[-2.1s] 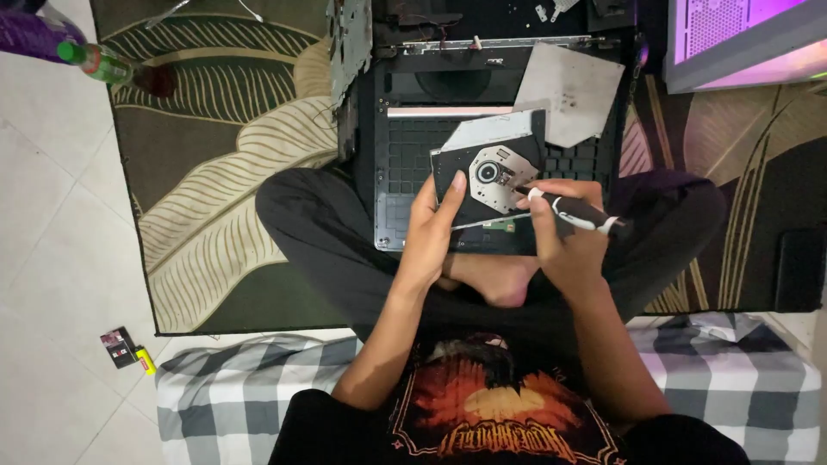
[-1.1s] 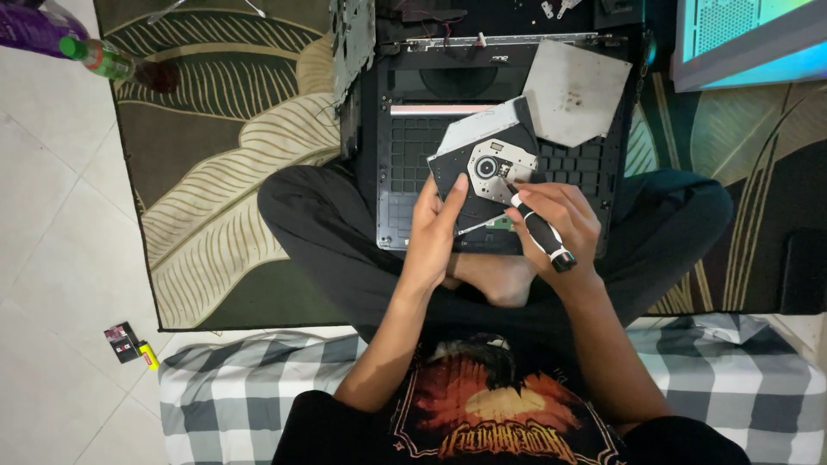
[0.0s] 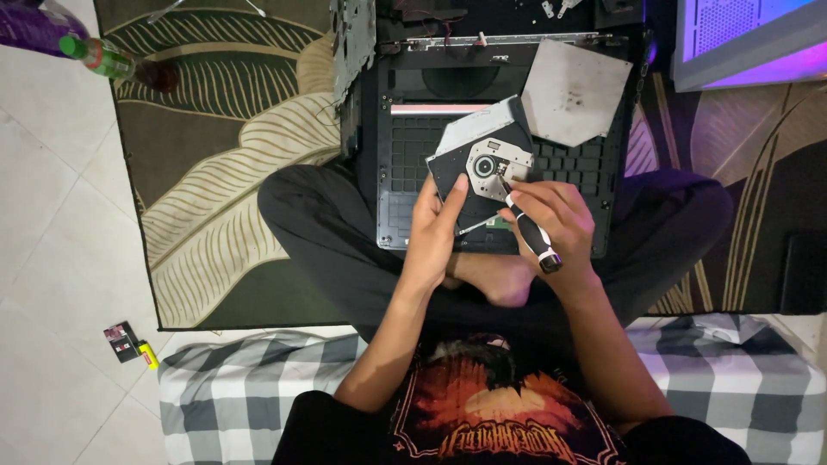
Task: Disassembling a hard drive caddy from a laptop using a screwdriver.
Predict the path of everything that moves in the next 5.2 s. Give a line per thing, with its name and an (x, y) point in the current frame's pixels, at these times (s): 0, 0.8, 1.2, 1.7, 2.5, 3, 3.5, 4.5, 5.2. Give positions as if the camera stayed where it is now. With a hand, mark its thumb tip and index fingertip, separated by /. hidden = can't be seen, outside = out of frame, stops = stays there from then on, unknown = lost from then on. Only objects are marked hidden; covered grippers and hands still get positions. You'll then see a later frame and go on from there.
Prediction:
black and silver optical drive: (485, 164) (481, 163) (482, 163) (481, 164) (484, 165) (484, 161) (485, 165) (429, 138) (435, 125)
black and white screwdriver: (530, 231) (529, 231) (530, 230) (534, 232) (544, 226) (528, 232) (536, 234) (530, 148) (509, 161)
left hand: (461, 175)/(463, 147) (458, 177)/(458, 147) (456, 177)/(456, 145) (457, 179)/(458, 149) (457, 182)/(454, 145) (459, 181)/(457, 147) (462, 183)/(458, 150) (421, 136)/(402, 142) (419, 130)/(406, 126)
right hand: (501, 205)/(510, 192) (500, 206)/(509, 193) (502, 206)/(509, 194) (500, 209)/(513, 195) (513, 207)/(521, 189) (498, 205)/(508, 189) (507, 208)/(521, 192) (520, 171)/(546, 155) (580, 60)/(548, 15)

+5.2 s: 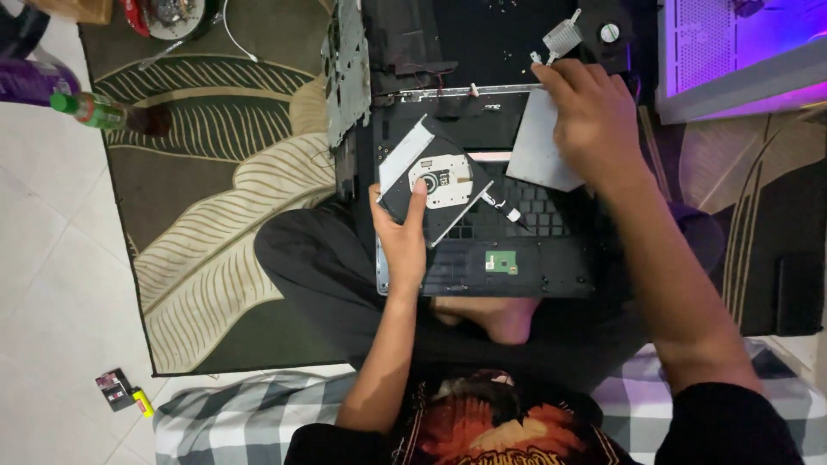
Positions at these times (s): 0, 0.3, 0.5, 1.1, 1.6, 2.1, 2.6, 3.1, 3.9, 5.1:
black and white screwdriver: (507, 211) (507, 211) (507, 211) (507, 211) hidden hidden hidden (510, 212) (499, 234) (493, 226)
left hand: (418, 186)/(404, 180) (418, 186)/(404, 178) (418, 187)/(404, 179) (418, 191)/(404, 178) (420, 186)/(408, 199) (421, 185)/(405, 197) (419, 185)/(406, 199) (415, 189)/(395, 182) (423, 190)/(400, 183) (422, 190)/(403, 183)
right hand: (571, 109)/(538, 67) (565, 103)/(528, 70) (556, 100)/(527, 69) (550, 141)/(532, 111) (497, 207)/(450, 187) (479, 203)/(447, 188) (488, 202)/(461, 187) (504, 214)/(519, 207) (481, 223)/(484, 207) (472, 217)/(478, 196)

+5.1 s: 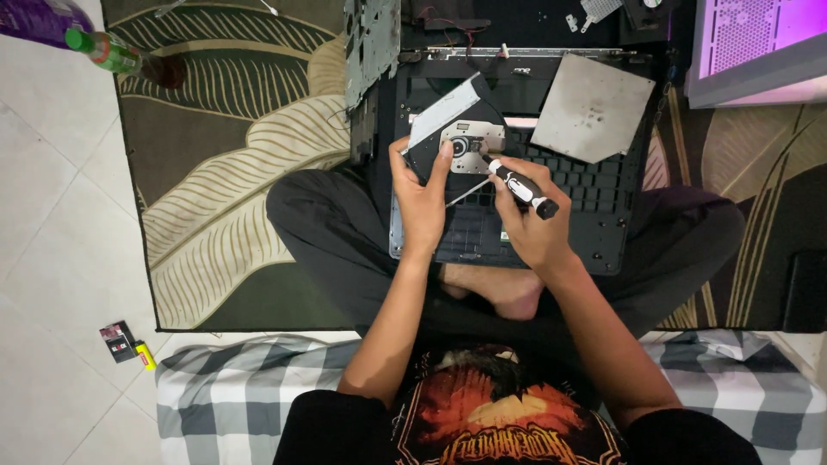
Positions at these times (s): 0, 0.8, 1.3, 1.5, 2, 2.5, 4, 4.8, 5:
black and white screwdriver: (518, 185) (516, 185) (517, 185) (552, 188) (497, 189) (493, 197) (557, 197) (513, 209) (512, 212)
left hand: (447, 145)/(427, 138) (450, 145)/(429, 138) (448, 145)/(428, 138) (446, 146)/(427, 139) (447, 143)/(427, 138) (447, 143)/(427, 138) (424, 147)/(425, 139) stops
right hand: (496, 177)/(504, 156) (495, 175)/(503, 153) (495, 175)/(501, 157) (523, 174)/(530, 161) (478, 194)/(480, 170) (473, 193)/(494, 190) (538, 183)/(544, 173) (496, 194)/(497, 183) (496, 193)/(496, 181)

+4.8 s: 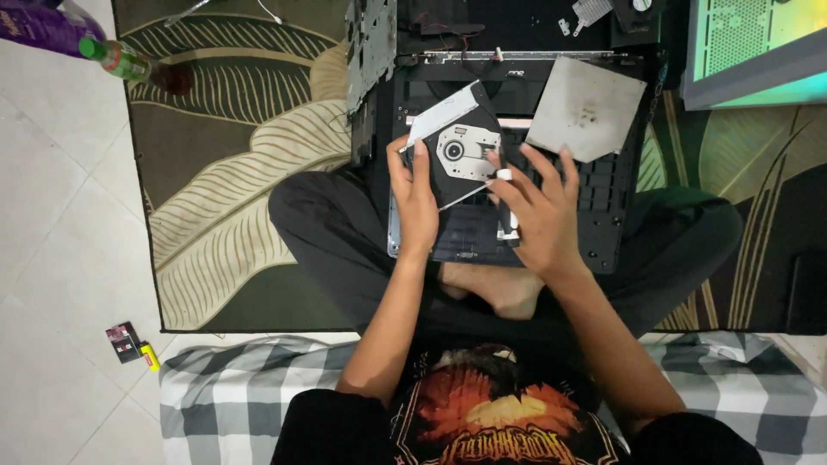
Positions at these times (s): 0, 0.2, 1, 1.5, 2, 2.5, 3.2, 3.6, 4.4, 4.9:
black and white screwdriver: (507, 207) (506, 209) (498, 200) (575, 236) (588, 241) (564, 228) (497, 204) (487, 198) (565, 79) (562, 78)
left hand: (415, 146)/(420, 139) (415, 146)/(422, 142) (415, 146)/(424, 142) (463, 151)/(426, 133) (475, 156)/(430, 132) (464, 150)/(426, 133) (452, 146)/(421, 132) (456, 144)/(427, 133) (450, 149)/(424, 136) (449, 149)/(424, 137)
right hand: (491, 193)/(492, 182) (491, 192)/(490, 180) (482, 191)/(485, 171) (557, 222)/(556, 208) (573, 219)/(573, 209) (541, 213)/(546, 191) (480, 192)/(479, 167) (466, 192)/(468, 168) (551, 67)/(548, 45) (548, 69)/(544, 44)

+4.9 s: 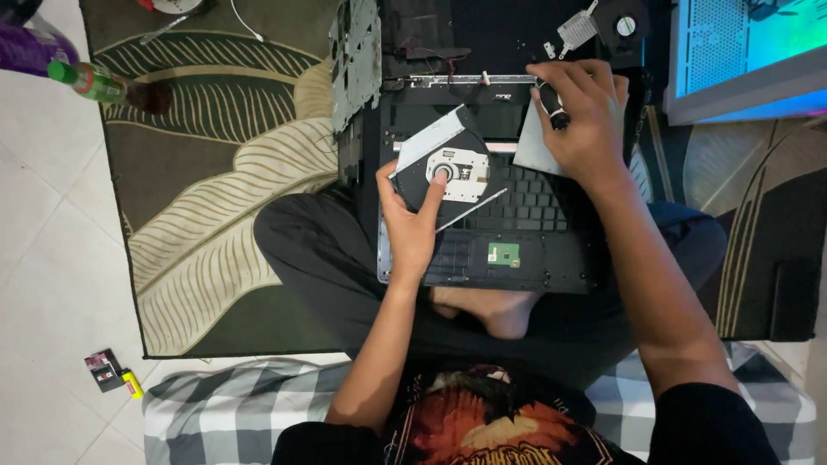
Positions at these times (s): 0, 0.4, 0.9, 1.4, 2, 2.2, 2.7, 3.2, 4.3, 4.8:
black and white screwdriver: (550, 103) (584, 119) (556, 208) (523, 222) (521, 221) (525, 219) (528, 208) (527, 208) (532, 211) (523, 206)
left hand: (439, 178)/(412, 164) (431, 177)/(409, 156) (456, 186)/(449, 171) (466, 195)/(457, 179) (460, 191)/(457, 183) (456, 189)/(457, 182) (457, 191)/(459, 187) (461, 192)/(461, 190) (466, 197)/(465, 191) (465, 189)/(440, 167)
right hand: (536, 93)/(531, 70) (551, 113)/(549, 90) (537, 207)/(538, 184) (495, 221)/(495, 202) (494, 217)/(492, 199) (494, 218)/(492, 199) (505, 204)/(502, 189) (501, 204)/(500, 190) (500, 202)/(501, 189) (495, 197)/(499, 181)

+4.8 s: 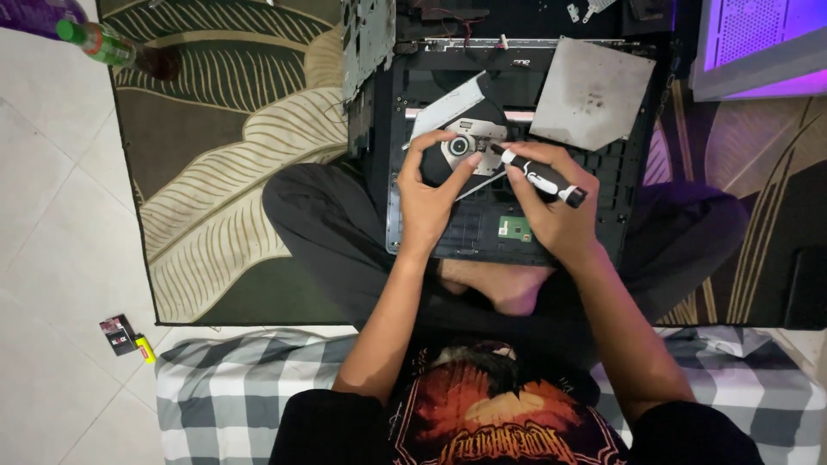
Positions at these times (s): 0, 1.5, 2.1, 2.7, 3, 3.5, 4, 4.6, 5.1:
black and silver optical drive: (465, 137) (464, 139) (459, 134) (479, 137) (484, 139) (483, 137) (485, 141) (467, 143) (466, 162)
black and white screwdriver: (538, 174) (526, 171) (531, 156) (554, 181) (562, 184) (554, 186) (559, 183) (690, 187) (674, 111)
left hand: (477, 157)/(452, 133) (464, 150)/(409, 106) (472, 148)/(408, 110) (484, 140)/(423, 111) (488, 142)/(430, 110) (489, 144)/(436, 108) (491, 147)/(438, 113) (451, 141)/(416, 123) (449, 146)/(430, 145)
right hand: (508, 165)/(514, 148) (499, 154)/(503, 138) (502, 147)/(500, 135) (521, 164)/(523, 149) (529, 167)/(530, 151) (522, 171)/(526, 153) (526, 162)/(531, 148) (650, 162)/(666, 162) (656, 115)/(663, 102)

